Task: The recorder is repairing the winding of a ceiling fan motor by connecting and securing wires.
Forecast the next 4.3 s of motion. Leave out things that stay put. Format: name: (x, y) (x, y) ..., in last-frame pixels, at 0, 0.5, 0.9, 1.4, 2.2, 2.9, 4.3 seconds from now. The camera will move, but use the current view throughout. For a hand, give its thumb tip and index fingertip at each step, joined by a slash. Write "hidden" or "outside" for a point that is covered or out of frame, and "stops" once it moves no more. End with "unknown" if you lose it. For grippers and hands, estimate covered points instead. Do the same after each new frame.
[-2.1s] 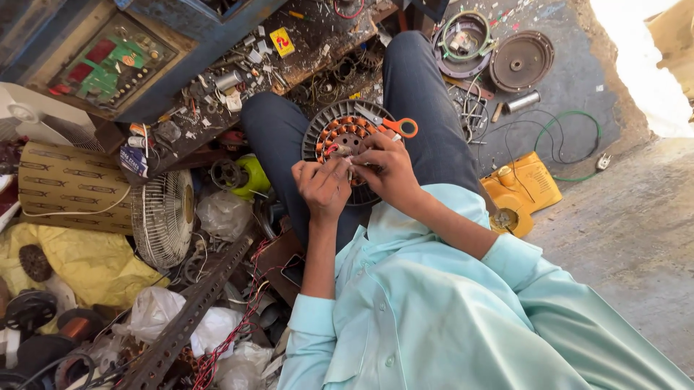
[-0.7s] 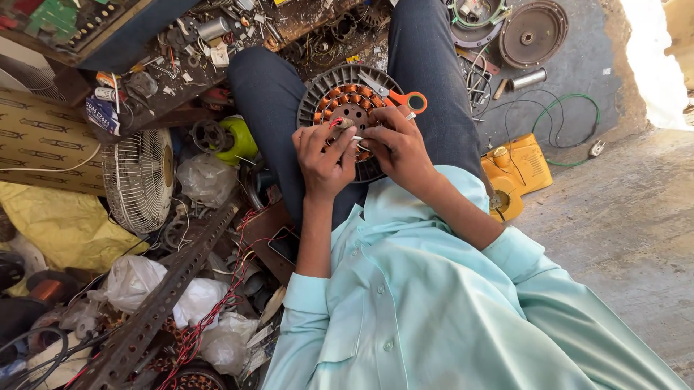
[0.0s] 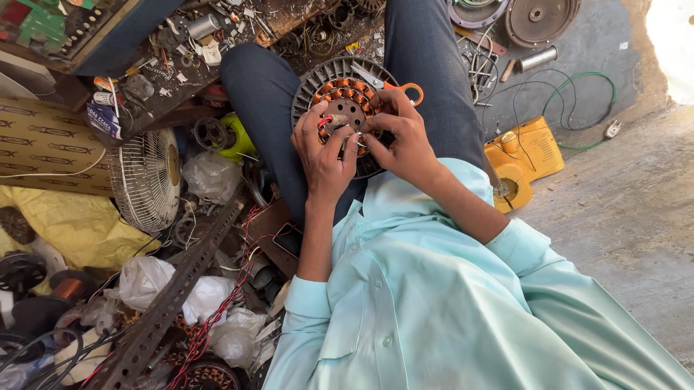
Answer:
left hand: (357, 136)/(349, 131) (346, 134)/(344, 124) (344, 129)/(340, 122) (343, 132)/(339, 127) (351, 131)/(353, 128) stops
right hand: (367, 138)/(365, 129) (367, 139)/(368, 130) (353, 142)/(354, 134) (360, 145)/(360, 132) (366, 139)/(360, 127) (365, 138)/(363, 126) (350, 148)/(351, 132)

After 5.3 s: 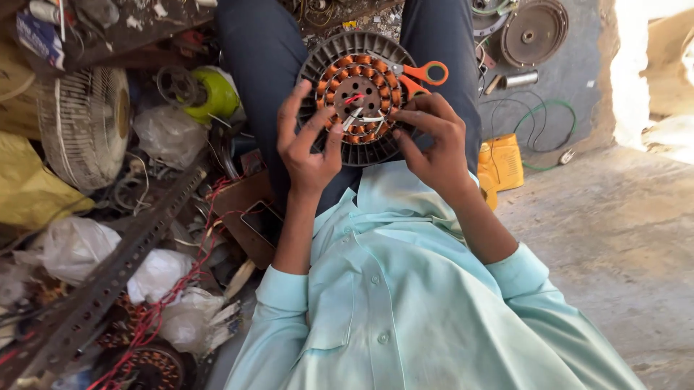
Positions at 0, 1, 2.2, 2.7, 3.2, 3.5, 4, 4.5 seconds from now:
fan motor stator with copper coils: (357, 97) (356, 94) (355, 101) (341, 106) (350, 106) stops
white-sleeved lead wires: (361, 119) (359, 118) (378, 123) (363, 126) (367, 112) (377, 114) stops
left hand: (344, 123)/(333, 105) (350, 137)/(346, 132) (366, 138)/(366, 129) (365, 138)/(362, 121) (374, 130)/(373, 120) (379, 128)/(379, 119) stops
right hand: (393, 135)/(391, 115) (376, 123)/(380, 116) (414, 124)/(419, 124) (375, 133)/(369, 125) (396, 126)/(402, 118) (392, 128)/(393, 125) (389, 125)/(384, 125) (389, 118)/(384, 120)

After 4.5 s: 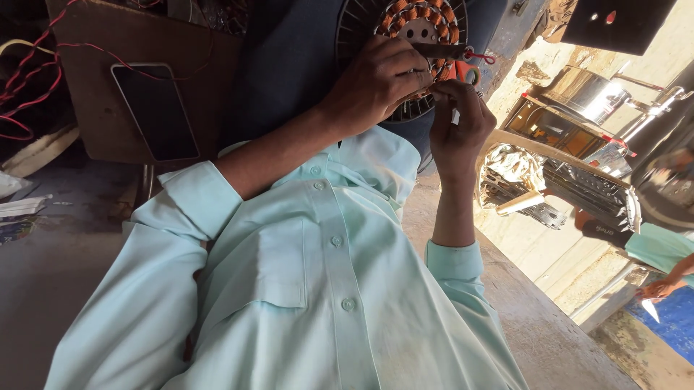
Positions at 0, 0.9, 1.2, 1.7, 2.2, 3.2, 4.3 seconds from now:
right hand: (441, 88)/(438, 87) (447, 74)/(459, 68) (441, 72)/(445, 72) (435, 87)/(436, 81) (442, 94)/(437, 92) (444, 96)/(443, 100) (434, 94)/(452, 76)

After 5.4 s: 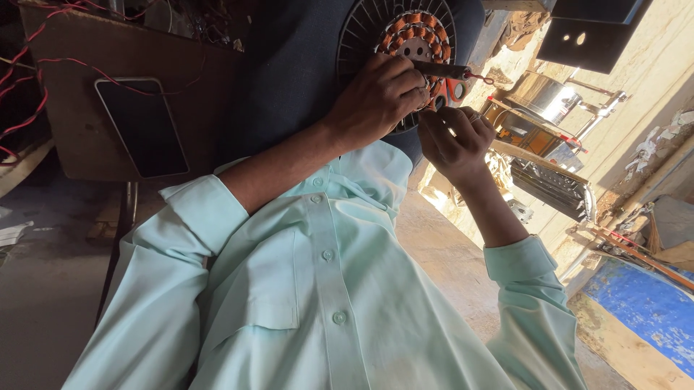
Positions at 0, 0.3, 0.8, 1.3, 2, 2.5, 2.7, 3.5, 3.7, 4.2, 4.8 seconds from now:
white-sleeved lead wires: (427, 90) (428, 88) (426, 86) (426, 91) (428, 88) (426, 96) (427, 98) (424, 95) (422, 96) (420, 94) (413, 93)
right hand: (423, 114)/(426, 113) (425, 107)/(428, 108) (424, 111)/(441, 103) (432, 115)/(435, 106) (441, 109)/(428, 117) (428, 121)/(434, 106) (423, 116)/(429, 108) (430, 121)/(418, 128) (425, 121)/(425, 116) (421, 116)/(420, 109) (409, 117)/(401, 120)

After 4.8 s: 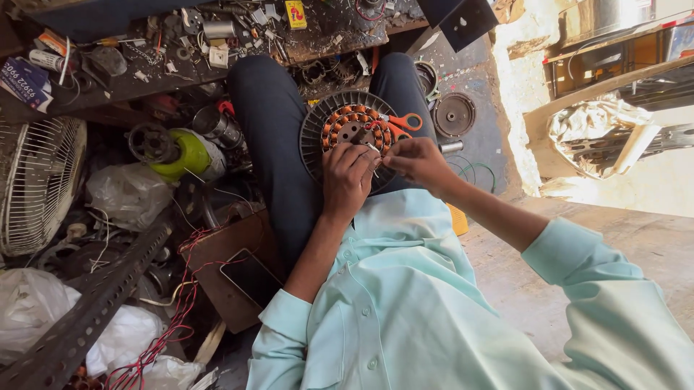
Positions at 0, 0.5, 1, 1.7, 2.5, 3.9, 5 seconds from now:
right hand: (389, 161)/(388, 166) (389, 162)/(387, 161) (389, 163)/(388, 165) (385, 164)/(386, 168) (385, 169)/(387, 163) (379, 161)/(381, 170) (381, 158)/(375, 155)

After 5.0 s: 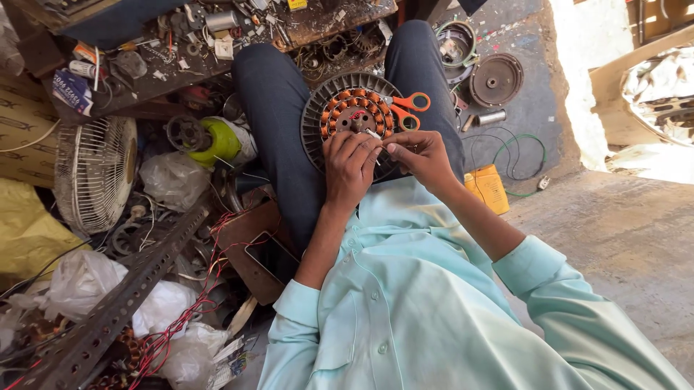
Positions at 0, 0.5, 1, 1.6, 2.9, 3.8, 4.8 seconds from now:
fan motor stator with copper coils: (355, 121) (358, 122) (358, 124) (361, 125) (368, 125) (370, 125) (356, 130)
left hand: (380, 148)/(378, 140) (380, 151)/(375, 124) (368, 145)/(375, 131) (364, 145)/(372, 143) (361, 137)/(368, 129) (358, 143)/(351, 134) (365, 169)/(353, 145)
right hand: (390, 145)/(384, 142) (384, 149)/(381, 143) (384, 143)/(384, 145) (387, 141)/(387, 142) (369, 151)/(375, 143) (391, 152)/(394, 135) (373, 171)/(365, 155)

